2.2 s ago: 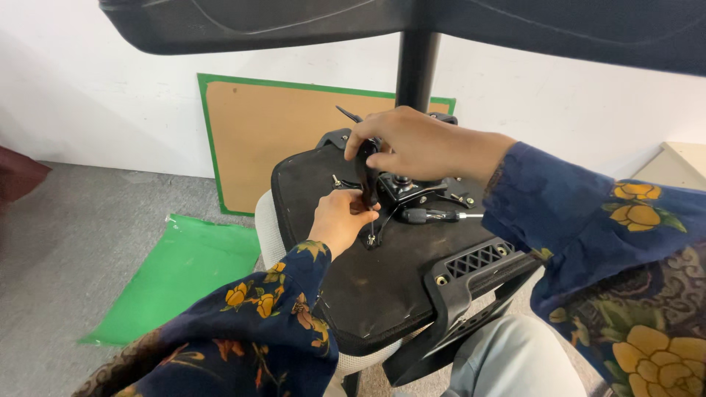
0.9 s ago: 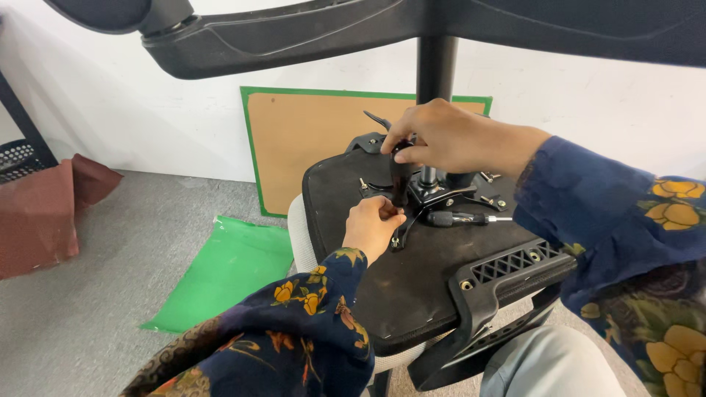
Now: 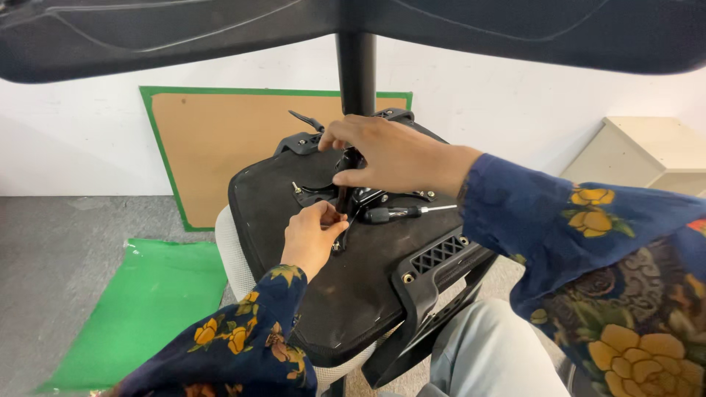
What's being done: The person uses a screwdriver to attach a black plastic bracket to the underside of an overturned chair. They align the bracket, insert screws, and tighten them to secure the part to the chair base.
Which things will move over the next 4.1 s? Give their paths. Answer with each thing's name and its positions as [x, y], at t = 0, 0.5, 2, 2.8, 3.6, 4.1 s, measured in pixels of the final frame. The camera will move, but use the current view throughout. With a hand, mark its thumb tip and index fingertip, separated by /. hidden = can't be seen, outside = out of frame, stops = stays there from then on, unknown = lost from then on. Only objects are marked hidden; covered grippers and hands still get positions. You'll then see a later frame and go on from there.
dark-handled screwdriver: [346, 189] [338, 185] [331, 185] [331, 182] [341, 179] [331, 183]
left hand: [344, 222]/[334, 220] [339, 225]/[336, 223] [344, 214]/[340, 212] [343, 213]/[335, 210] [354, 197]/[335, 201] [352, 198]/[337, 194]
right hand: [337, 178]/[334, 155] [316, 167]/[339, 157] [335, 173]/[317, 168] [311, 165]/[329, 154] [327, 167]/[351, 157] [315, 169]/[333, 152]

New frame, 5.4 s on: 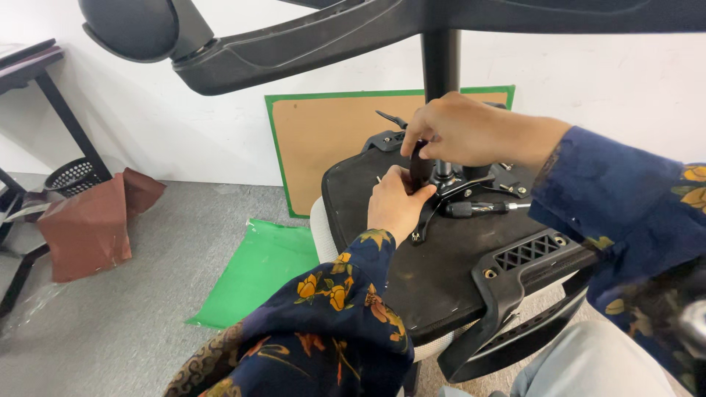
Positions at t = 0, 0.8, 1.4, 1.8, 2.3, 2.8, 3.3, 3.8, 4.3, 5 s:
left hand: [432, 187]/[412, 181] [434, 187]/[412, 185] [429, 193]/[412, 184] [426, 193]/[412, 187] [428, 192]/[414, 189] [425, 194]/[411, 191] [424, 197]/[405, 185] [422, 197]/[409, 194] [428, 192]/[411, 185] [424, 189]/[413, 187]
right hand: [422, 161]/[409, 149] [405, 154]/[413, 146] [406, 156]/[422, 148] [408, 166]/[410, 145] [414, 159]/[409, 148] [414, 166]/[403, 156] [413, 172]/[403, 161] [398, 167]/[406, 148] [394, 163]/[406, 144] [421, 158]/[409, 145]

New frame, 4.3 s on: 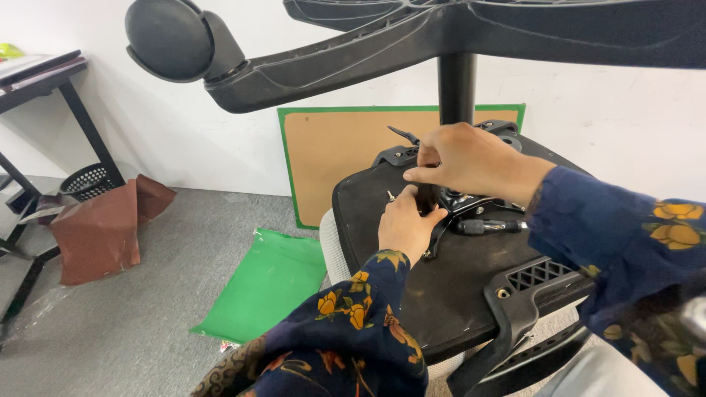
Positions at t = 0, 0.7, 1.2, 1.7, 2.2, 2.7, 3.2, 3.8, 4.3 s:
dark-handled screwdriver: [426, 193] [431, 184] [441, 183] [445, 189] [445, 190] [439, 195] [433, 199] [425, 206] [425, 204]
left hand: [444, 209]/[426, 202] [439, 207]/[429, 204] [452, 206]/[434, 201] [451, 207]/[435, 198] [452, 209]/[436, 200] [442, 214]/[431, 201] [430, 340]/[393, 286] [426, 365]/[400, 297] [425, 364]/[399, 295]
right hand: [411, 180]/[423, 162] [439, 176]/[426, 163] [440, 178]/[428, 157] [441, 176]/[442, 167] [456, 187]/[442, 166] [450, 194]/[435, 180] [421, 179]/[423, 167] [409, 181]/[408, 173] [414, 183]/[404, 169]

